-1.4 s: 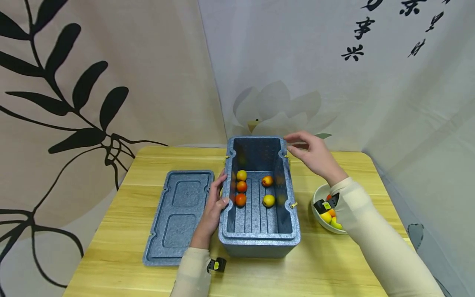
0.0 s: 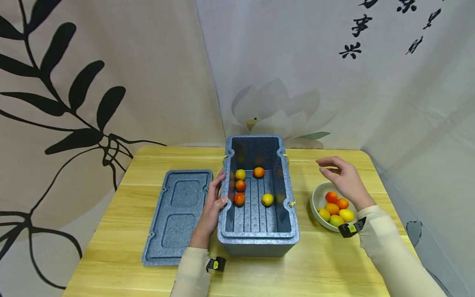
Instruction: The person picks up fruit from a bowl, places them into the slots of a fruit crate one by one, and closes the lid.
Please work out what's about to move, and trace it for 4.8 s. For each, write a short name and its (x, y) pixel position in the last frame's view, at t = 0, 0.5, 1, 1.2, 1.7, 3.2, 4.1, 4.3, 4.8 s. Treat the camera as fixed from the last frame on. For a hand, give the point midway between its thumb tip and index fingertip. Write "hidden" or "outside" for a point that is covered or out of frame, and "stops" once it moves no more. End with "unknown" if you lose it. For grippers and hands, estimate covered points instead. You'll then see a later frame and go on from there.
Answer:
yellow lemon: (324, 214) (324, 214) (324, 214) (324, 214) (324, 214) (322, 212) (322, 208) (324, 205) (323, 196)
right hand: (314, 165) (322, 184) (326, 198) (324, 202) (321, 205) (312, 212) (313, 207) (314, 204) (313, 194)

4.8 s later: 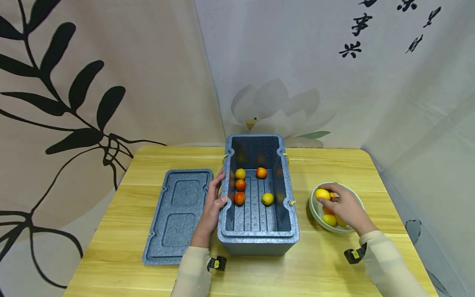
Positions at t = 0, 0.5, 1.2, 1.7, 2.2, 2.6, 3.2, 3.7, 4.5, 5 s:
yellow lemon: (323, 195) (322, 183) (320, 176) (319, 172) (317, 171) (314, 167) (307, 161) (300, 155) (290, 148) (281, 143)
right hand: (313, 194) (313, 183) (310, 175) (310, 172) (309, 170) (307, 166) (300, 160) (294, 155) (283, 148) (275, 144)

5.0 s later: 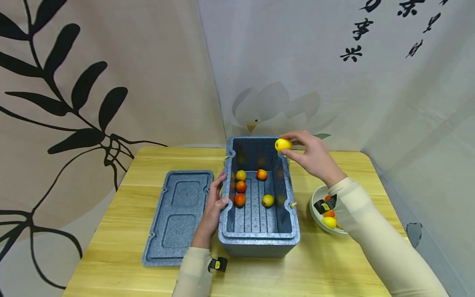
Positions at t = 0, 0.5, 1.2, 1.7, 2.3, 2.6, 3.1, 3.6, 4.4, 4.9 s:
yellow lemon: (283, 145) (272, 142) (262, 147) (261, 150) (268, 183) stops
right hand: (276, 145) (266, 142) (256, 147) (254, 151) (256, 153) (258, 154) (267, 149) (290, 151) (311, 175) (322, 192)

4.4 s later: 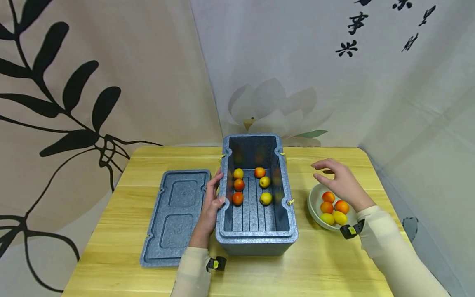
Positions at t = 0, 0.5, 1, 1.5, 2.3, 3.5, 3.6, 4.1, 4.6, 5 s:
orange-red peach: (327, 207) (327, 207) (327, 207) (327, 207) (322, 209) (322, 202) (322, 200) (323, 192) (322, 186) (321, 180)
right hand: (308, 172) (319, 189) (321, 200) (319, 205) (315, 208) (314, 202) (315, 201) (316, 193) (315, 187) (314, 181)

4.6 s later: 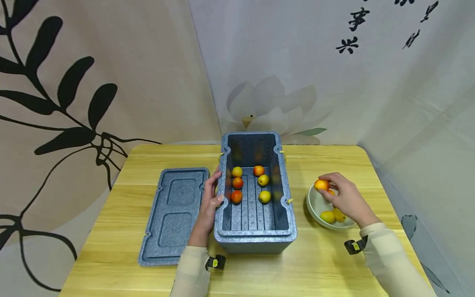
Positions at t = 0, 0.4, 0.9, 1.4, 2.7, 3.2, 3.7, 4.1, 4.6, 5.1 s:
orange-red peach: (321, 185) (321, 179) (317, 173) (313, 166) (290, 148) (275, 143) (262, 142) (257, 145) (254, 183) (254, 183)
right hand: (314, 185) (313, 180) (310, 174) (306, 166) (283, 149) (269, 143) (256, 141) (252, 144) (248, 147) (256, 150)

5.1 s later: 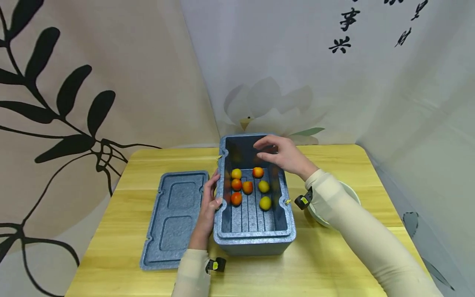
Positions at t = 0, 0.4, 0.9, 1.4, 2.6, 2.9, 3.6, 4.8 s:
greenish-yellow lemon: (324, 217) (324, 217) (324, 217) (324, 217) (324, 217) (324, 217) (323, 212) (321, 202)
right hand: (253, 151) (269, 151) (292, 157) (310, 174) (324, 203) (320, 206) (315, 213) (315, 200)

